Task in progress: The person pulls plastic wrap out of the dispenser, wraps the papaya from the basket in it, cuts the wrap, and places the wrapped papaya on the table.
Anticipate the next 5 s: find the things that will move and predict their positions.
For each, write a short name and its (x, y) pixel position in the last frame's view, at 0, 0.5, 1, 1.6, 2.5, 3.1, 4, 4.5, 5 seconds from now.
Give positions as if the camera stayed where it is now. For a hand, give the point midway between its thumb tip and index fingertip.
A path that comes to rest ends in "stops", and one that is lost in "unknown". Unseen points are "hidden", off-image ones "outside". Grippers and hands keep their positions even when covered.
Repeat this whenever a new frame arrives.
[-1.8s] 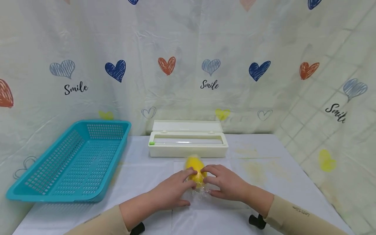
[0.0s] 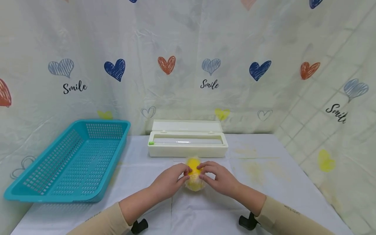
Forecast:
left hand: (194, 178) (197, 174) (197, 176) (195, 175) (196, 175) (197, 176) (192, 168) (189, 170) (188, 174)
right hand: (204, 179) (202, 177) (203, 178) (204, 178) (203, 172) (200, 177) (207, 176) (202, 170) (200, 173)

